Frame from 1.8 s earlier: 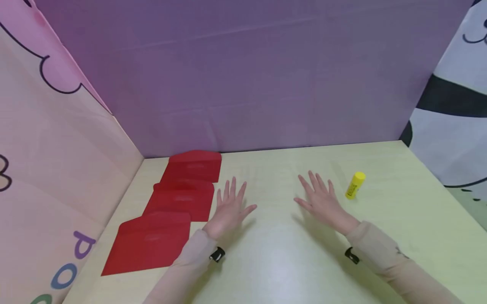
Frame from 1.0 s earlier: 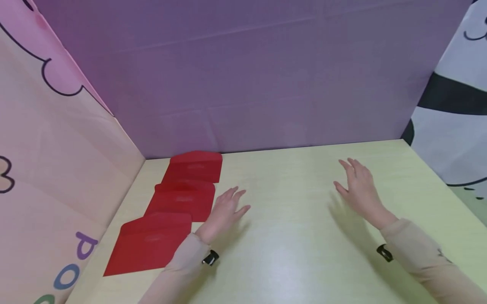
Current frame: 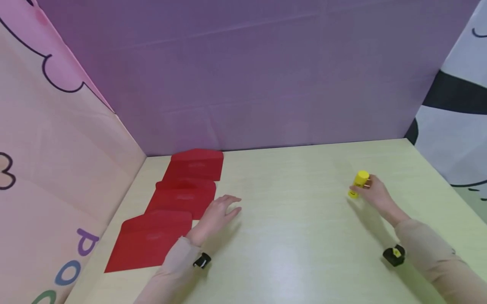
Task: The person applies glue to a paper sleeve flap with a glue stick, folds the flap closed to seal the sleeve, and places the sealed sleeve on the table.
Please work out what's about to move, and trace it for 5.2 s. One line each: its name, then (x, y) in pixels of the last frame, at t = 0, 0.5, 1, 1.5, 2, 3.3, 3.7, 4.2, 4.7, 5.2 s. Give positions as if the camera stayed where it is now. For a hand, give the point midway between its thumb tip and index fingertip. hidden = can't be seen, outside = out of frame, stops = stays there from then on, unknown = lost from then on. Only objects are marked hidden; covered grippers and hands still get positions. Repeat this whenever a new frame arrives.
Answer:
yellow glue stick: (358, 187) (357, 186) (345, 182) (327, 182) (308, 191) (289, 207) (289, 208) (289, 208) (297, 201) (305, 200)
yellow glue stick cap: (362, 176) (361, 175) (341, 171) (314, 174) (292, 188) (274, 206) (274, 207) (273, 207) (265, 202) (248, 192)
left hand: (242, 206) (240, 207) (241, 206) (248, 203) (262, 199) (278, 207) (279, 208) (277, 207) (269, 201) (253, 191)
right hand: (358, 181) (354, 183) (343, 179) (322, 182) (304, 191) (286, 208) (287, 209) (288, 209) (297, 203) (305, 202)

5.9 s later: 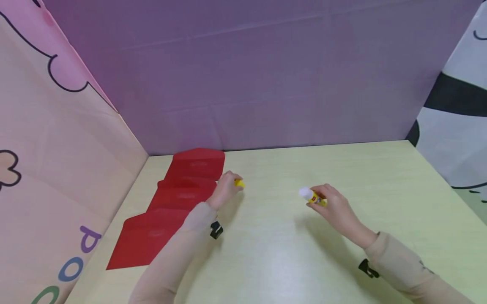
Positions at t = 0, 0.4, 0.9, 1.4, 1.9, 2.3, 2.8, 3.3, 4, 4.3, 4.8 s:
yellow glue stick: (314, 198) (315, 197) (316, 198) (315, 199) (313, 197) (311, 196) (305, 194) (299, 196) stops
left hand: (244, 184) (239, 183) (235, 185) (236, 185) (245, 178) (255, 182) (273, 197) (284, 204) (287, 208) stops
right hand: (311, 199) (312, 196) (313, 196) (313, 196) (312, 194) (308, 192) (302, 191) (298, 193) stops

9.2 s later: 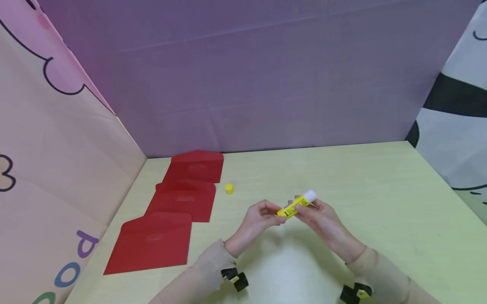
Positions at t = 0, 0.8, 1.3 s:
yellow glue stick: (298, 204) (308, 208) hidden
left hand: (285, 214) (255, 218) unknown

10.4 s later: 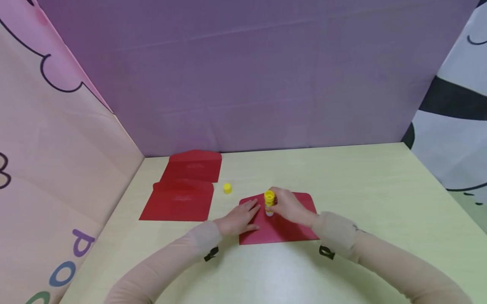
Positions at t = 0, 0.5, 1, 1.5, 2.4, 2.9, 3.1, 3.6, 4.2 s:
yellow glue stick: (269, 203) (270, 204) (282, 203) (292, 203) (302, 206) (300, 204) (308, 200) (326, 192) hidden
right hand: (266, 204) (268, 206) (281, 206) (291, 204) (305, 208) (301, 207) (306, 201) (326, 191) unknown

